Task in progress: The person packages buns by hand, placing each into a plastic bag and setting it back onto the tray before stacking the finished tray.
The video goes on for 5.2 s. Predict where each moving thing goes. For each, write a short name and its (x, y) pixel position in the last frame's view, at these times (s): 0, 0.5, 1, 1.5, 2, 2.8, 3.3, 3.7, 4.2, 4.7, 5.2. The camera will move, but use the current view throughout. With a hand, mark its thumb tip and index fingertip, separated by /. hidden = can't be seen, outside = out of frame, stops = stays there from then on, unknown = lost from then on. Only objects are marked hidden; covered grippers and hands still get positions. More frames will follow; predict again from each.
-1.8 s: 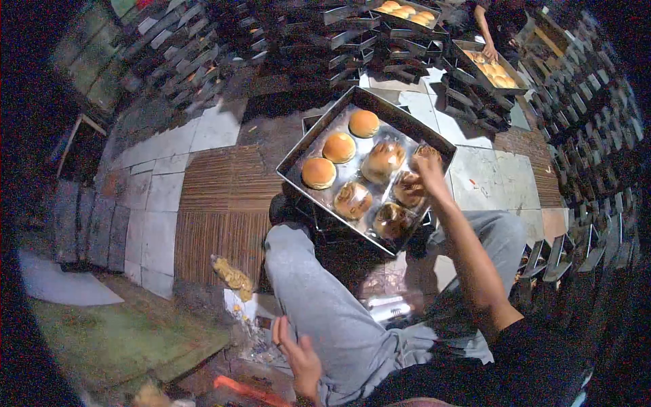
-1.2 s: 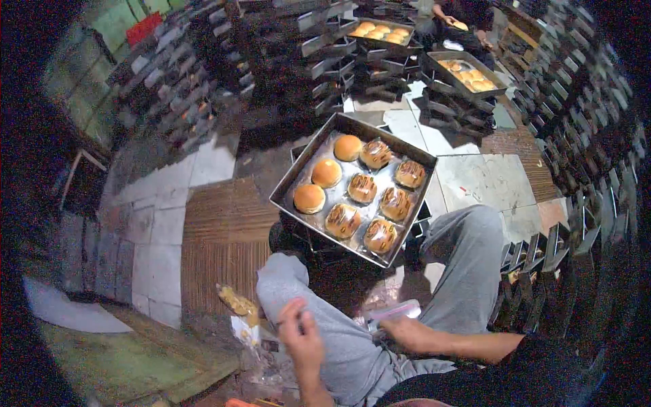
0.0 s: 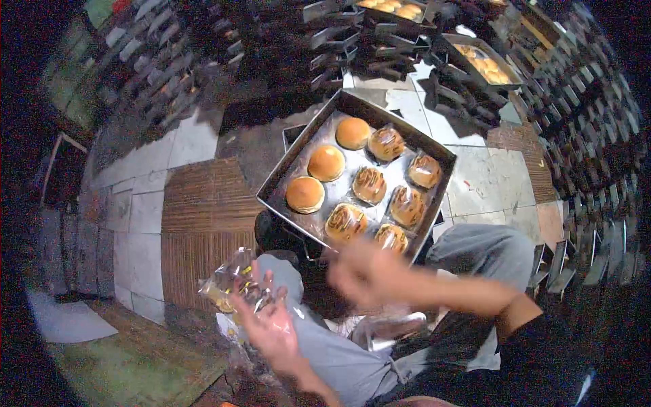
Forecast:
round golden bun: (353, 132) (363, 146) (363, 345) (314, 277) (286, 290) (332, 347) (314, 321) (312, 334) (339, 270) (351, 131) (351, 131)
clear printed plastic bag: (239, 285) (277, 273) (269, 253) (316, 253) (287, 273) (335, 330) (320, 313) (314, 329) (338, 271) (351, 131) (351, 131)
left hand: (229, 301)/(238, 276) (250, 294)/(253, 265) (251, 309)/(262, 284) (303, 315)/(311, 281) (262, 327)/(274, 296) (307, 386)/(304, 384) (280, 363)/(277, 366) (299, 388)/(298, 394) (379, 355)/(358, 344) (392, 339)/(381, 331) (394, 338)/(391, 324)
right hand: (341, 276)/(340, 267) (361, 142)/(363, 124) (379, 376)/(368, 351) (340, 341)/(315, 315) (381, 375)/(372, 367) (365, 355)/(365, 351) (341, 331)/(344, 328) (349, 337)/(354, 340) (362, 289)/(351, 275) (399, 339)/(396, 331) (432, 342)/(426, 328)

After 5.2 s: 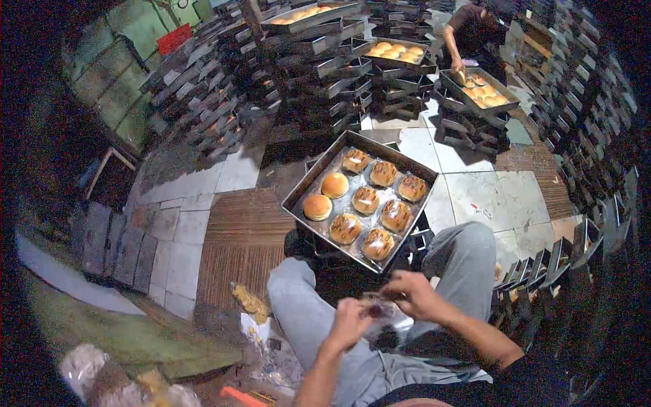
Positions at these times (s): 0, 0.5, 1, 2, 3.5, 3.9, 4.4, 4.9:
round golden bun: (317, 207) (317, 207) (317, 207) (367, 224) (319, 308) (326, 309) (312, 293) (314, 301)
clear printed plastic bag: (378, 308) (380, 306) (371, 257) (312, 250) (324, 305) (331, 305) (317, 294) (317, 303)
left hand: (373, 317)/(372, 305) (369, 301)/(375, 292) (364, 305)/(379, 275) (283, 245)/(287, 239) (293, 316)/(288, 317) (299, 320)/(298, 318) (282, 309)/(280, 315) (288, 319)/(287, 327)
right hand: (391, 307)/(385, 292) (389, 323)/(384, 300) (366, 308)/(352, 270) (369, 209)/(360, 209) (328, 298)/(325, 296) (344, 294)/(344, 293) (329, 290)/(331, 290) (333, 289)/(335, 298)

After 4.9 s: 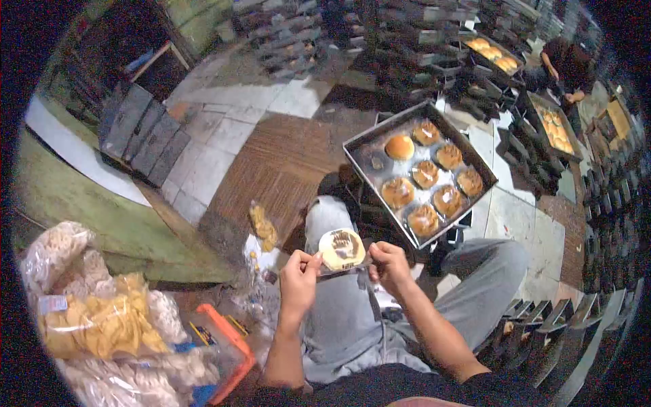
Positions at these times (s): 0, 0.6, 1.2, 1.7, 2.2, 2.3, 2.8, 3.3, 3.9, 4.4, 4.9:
round golden bun: (342, 249) (387, 182) (374, 156) stops
round golden bun: (399, 147) (399, 147) (399, 147) (399, 147) (399, 147) (399, 147) (400, 147) (394, 231) (369, 201) (342, 217) (337, 252)
clear printed plastic bag: (342, 252) (385, 182) (374, 156) stops
clear printed plastic bag: hidden hidden hidden (421, 261) (425, 218) (394, 192) (332, 187) (363, 203) (369, 207) (341, 219) (337, 253)
left hand: (319, 259)/(313, 266) (353, 279)/(339, 252) (292, 237)/(288, 226) (411, 256)/(410, 250) (444, 243)/(440, 202) (397, 202)/(395, 190) (316, 181)/(323, 175) (348, 189)/(359, 188) (349, 200)/(366, 192) (314, 217)/(340, 203) (320, 249)/(316, 247)
right hand: (373, 245)/(370, 255) (400, 167)/(391, 171) (385, 311)/(387, 298) (440, 292)/(445, 268) (397, 280)/(419, 232) (375, 253)/(391, 207) (397, 143)/(414, 145) (399, 253)/(404, 218) (367, 291)/(368, 287) (387, 262)/(386, 244) (360, 258)/(361, 249)

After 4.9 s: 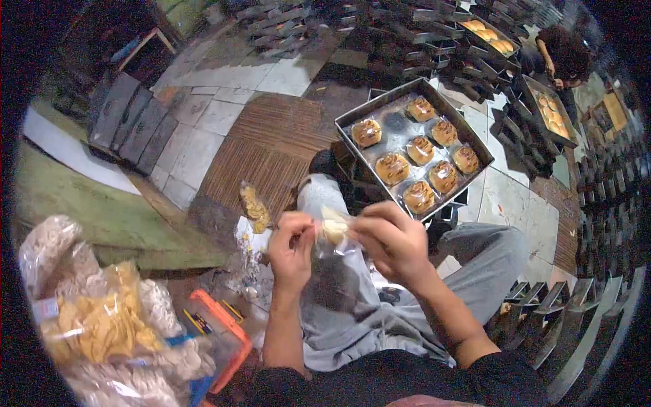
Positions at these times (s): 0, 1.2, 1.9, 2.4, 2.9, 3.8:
round golden bun: (333, 228) (392, 158) (398, 115) hidden hidden hidden
clear printed plastic bag: (333, 230) (390, 159) (398, 115) hidden hidden hidden
left hand: (315, 225)/(311, 224) (320, 208)/(316, 192) (285, 279)/(281, 273) (356, 189)/(366, 185) (388, 222)/(386, 217) (382, 285)/(383, 280)
right hand: (358, 233)/(360, 224) (411, 141)/(411, 137) (429, 217)/(422, 205) unknown

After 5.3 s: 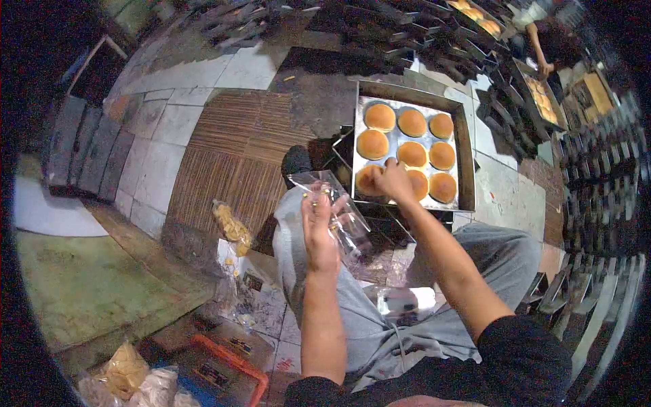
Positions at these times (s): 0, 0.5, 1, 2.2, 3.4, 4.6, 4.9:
round golden bun: (369, 180) (399, 223) (394, 211) (350, 273) (384, 178) stops
clear printed plastic bag: (334, 212) (322, 196) (380, 204) (350, 268) (384, 178) stops
clear printed plastic bag: hidden hidden hidden hidden hidden (452, 240) (314, 201)
left hand: (312, 200)/(318, 188) (307, 203)/(327, 191) (383, 233)/(397, 215) (338, 310)/(331, 310) (398, 283)/(392, 274) (465, 266)/(454, 228) (306, 198)/(296, 189)
right hand: (376, 171)/(388, 164) (419, 233)/(410, 210) (415, 278)/(417, 253) (403, 274)/(402, 275) (413, 217)/(417, 218) (421, 301)/(446, 243) (395, 176)/(394, 162)

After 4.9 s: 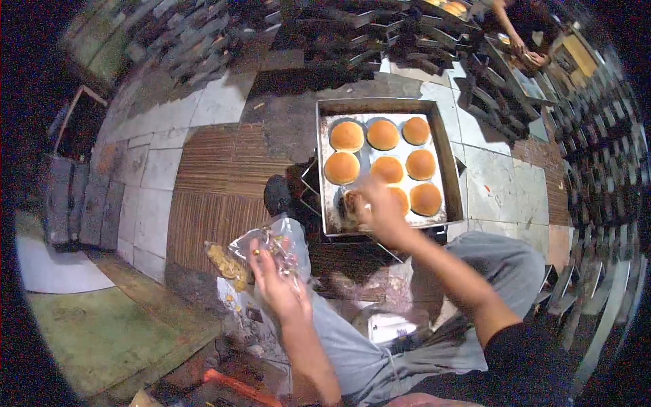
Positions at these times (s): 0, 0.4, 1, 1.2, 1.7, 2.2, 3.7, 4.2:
round golden bun: (382, 134) (387, 145) (341, 316) (347, 285) (346, 262) (325, 328) (373, 241) (390, 138)
clear printed plastic bag: (273, 252) (308, 255) (293, 251) (318, 272) (345, 263) (327, 325) (371, 240) (390, 138)
left hand: (261, 253)/(256, 241) (289, 247)/(290, 225) (287, 270)/(312, 252) (302, 284)/(322, 262) (311, 272)/(334, 248) (313, 349)/(304, 341) (324, 355)/(296, 339) (318, 343)/(312, 333)
right hand: (361, 205)/(359, 189) (381, 138)/(390, 130) (367, 351)/(357, 338) (372, 331)/(359, 318) (359, 349)/(362, 343) (361, 335)/(355, 329) (382, 222)/(369, 224) (398, 337)/(395, 331)

